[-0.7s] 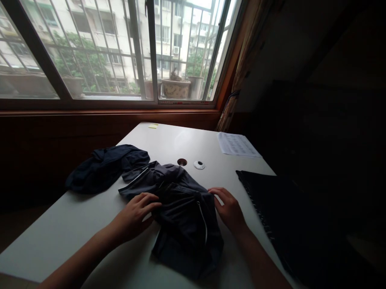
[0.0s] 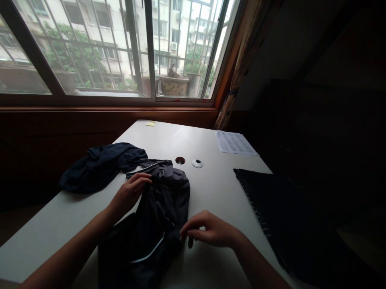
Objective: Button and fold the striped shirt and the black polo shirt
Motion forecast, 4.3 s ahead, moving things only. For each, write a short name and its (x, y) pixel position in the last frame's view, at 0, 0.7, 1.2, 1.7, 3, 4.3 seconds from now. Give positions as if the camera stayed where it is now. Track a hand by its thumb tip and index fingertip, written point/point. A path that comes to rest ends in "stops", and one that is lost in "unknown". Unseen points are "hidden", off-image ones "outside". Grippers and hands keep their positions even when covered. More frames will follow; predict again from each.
black polo shirt with white trim: (154, 221) (155, 220) (182, 216) (179, 219) (156, 205) (161, 199)
left hand: (146, 185)/(152, 184) (133, 231)/(136, 211) (141, 200)/(149, 193) (133, 220)/(134, 209) unknown
right hand: (189, 229)/(181, 229) (182, 180)/(177, 179) (245, 230)/(241, 227) (209, 203)/(206, 198) (223, 134)/(222, 130) (210, 221)/(201, 206)

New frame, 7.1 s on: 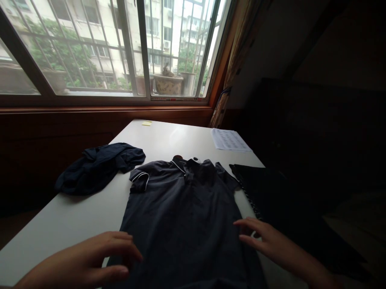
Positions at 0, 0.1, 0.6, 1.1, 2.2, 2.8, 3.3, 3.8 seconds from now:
black polo shirt with white trim: (186, 225) (186, 225) (187, 228) (184, 243) (181, 235) (183, 234) (183, 230) (182, 231)
left hand: (126, 272)/(135, 261) (139, 259)/(154, 244) (144, 243)/(152, 242) unknown
right hand: (242, 237)/(234, 227) (234, 237)/(227, 228) (240, 252)/(234, 250) (236, 238)/(232, 235) (230, 195)/(228, 188) (235, 193)/(236, 194) (241, 173)/(246, 179) (227, 183)/(229, 182)

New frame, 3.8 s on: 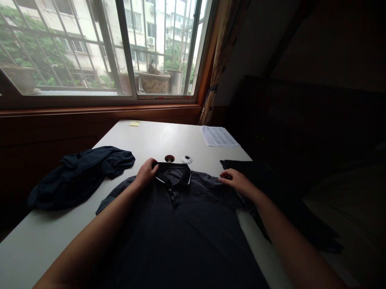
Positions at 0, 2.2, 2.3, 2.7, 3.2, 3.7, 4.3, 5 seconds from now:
black polo shirt with white trim: (178, 233) (169, 234) (169, 235) (171, 235) (160, 235) stops
right hand: (220, 179)/(221, 177) (189, 186)/(188, 177) (189, 186)/(188, 178) (190, 187)/(188, 178) (183, 192)/(181, 178) (183, 175)/(178, 171) (178, 171)/(175, 165) (174, 181)/(177, 171)

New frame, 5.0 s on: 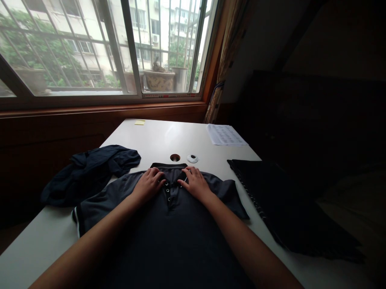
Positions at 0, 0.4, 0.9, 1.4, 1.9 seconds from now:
left hand: (165, 180)/(165, 174) (165, 181)/(166, 170) (167, 177)/(167, 171) (194, 169)/(188, 156) (188, 167)/(183, 152)
right hand: (180, 180)/(182, 170) (181, 182)/(184, 168) (218, 179)/(219, 178) (221, 178)/(221, 178) (228, 180)/(229, 182)

